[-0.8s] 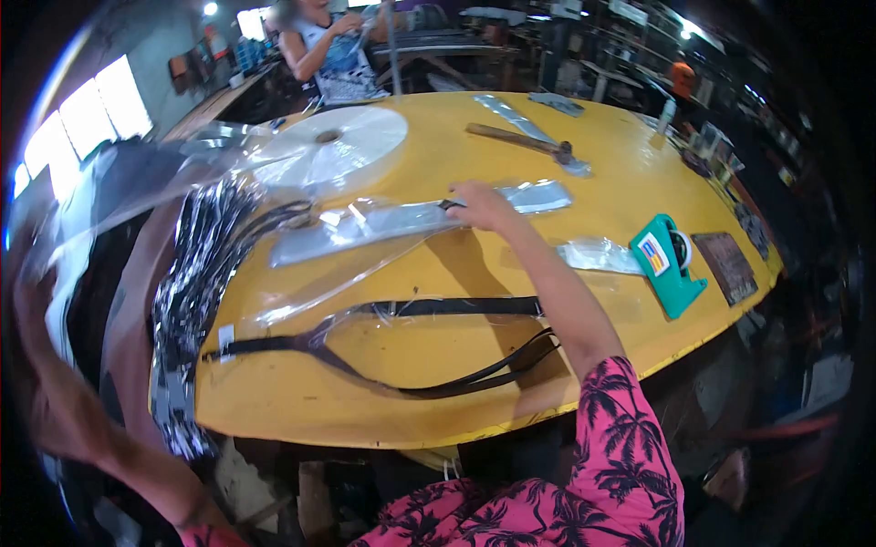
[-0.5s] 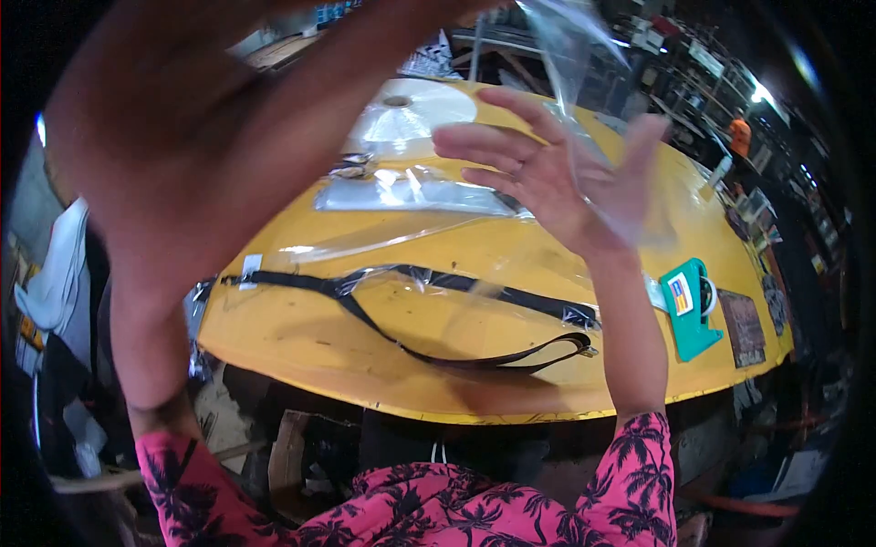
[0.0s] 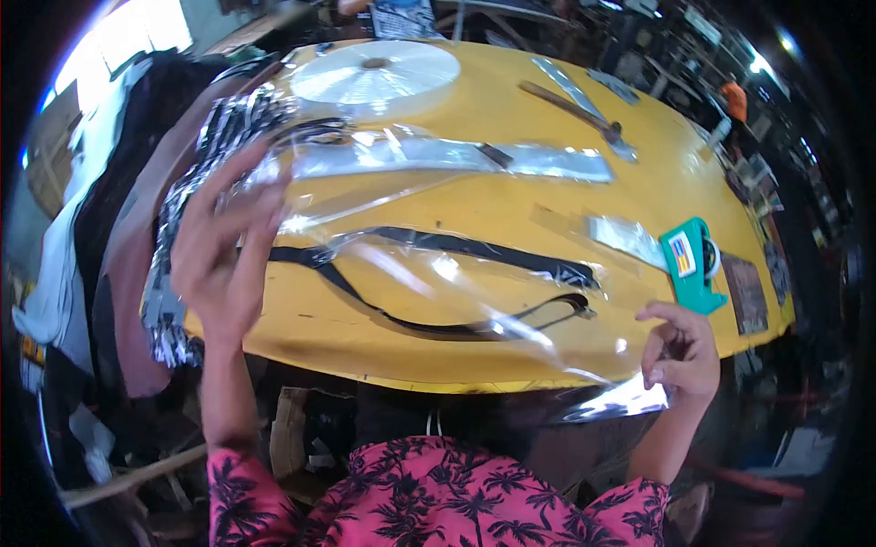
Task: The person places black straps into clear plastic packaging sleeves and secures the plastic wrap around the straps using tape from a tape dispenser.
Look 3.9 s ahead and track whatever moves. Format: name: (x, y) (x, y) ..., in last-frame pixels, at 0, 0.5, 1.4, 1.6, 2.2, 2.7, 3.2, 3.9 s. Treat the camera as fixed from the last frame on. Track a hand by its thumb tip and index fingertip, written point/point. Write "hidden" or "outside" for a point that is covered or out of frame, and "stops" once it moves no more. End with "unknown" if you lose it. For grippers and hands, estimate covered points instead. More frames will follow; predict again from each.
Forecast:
clear plastic sleeve: (458, 290) (530, 416) (464, 407) (461, 404) (434, 424) (395, 407) (406, 404) (506, 416)
left hand: (280, 213)/(279, 201) (462, 362)/(468, 357) (449, 388)/(450, 381) (451, 384)/(445, 381) (418, 404)/(408, 396) (335, 373)/(325, 385) (271, 357)/(278, 358) (350, 353)/(352, 354)
right hand: (648, 376)/(637, 316) (589, 412)/(592, 363) (472, 404)/(468, 394) (465, 406)/(464, 396) (454, 414)/(453, 409) (468, 435)/(459, 429) (560, 441)/(552, 429) (637, 438)/(645, 429)

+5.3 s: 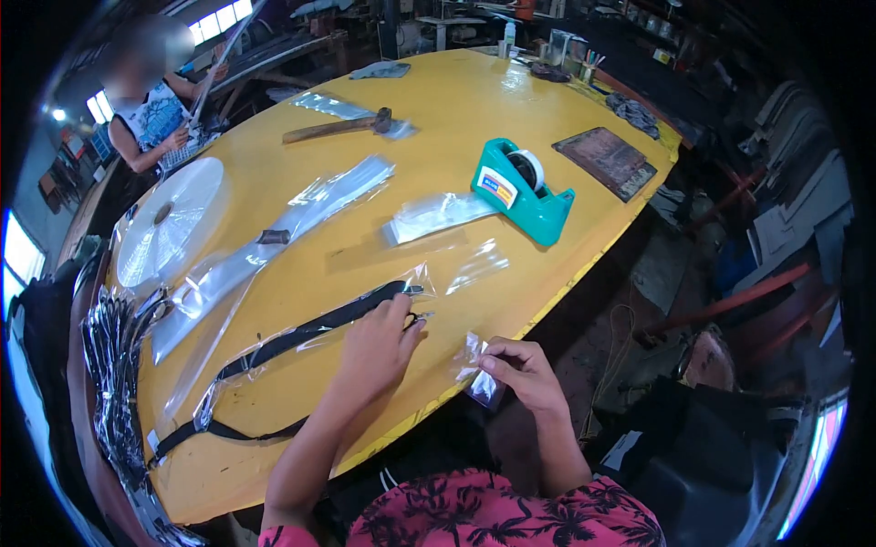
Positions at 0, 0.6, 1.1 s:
clear plastic sleeve: (480, 376) (459, 377) (443, 395)
left hand: (423, 330)/(404, 311) (380, 351)/(389, 344) (397, 398)/(392, 374)
right hand: (483, 363)/(475, 361) (462, 369)/(458, 365) (446, 388)/(440, 382)

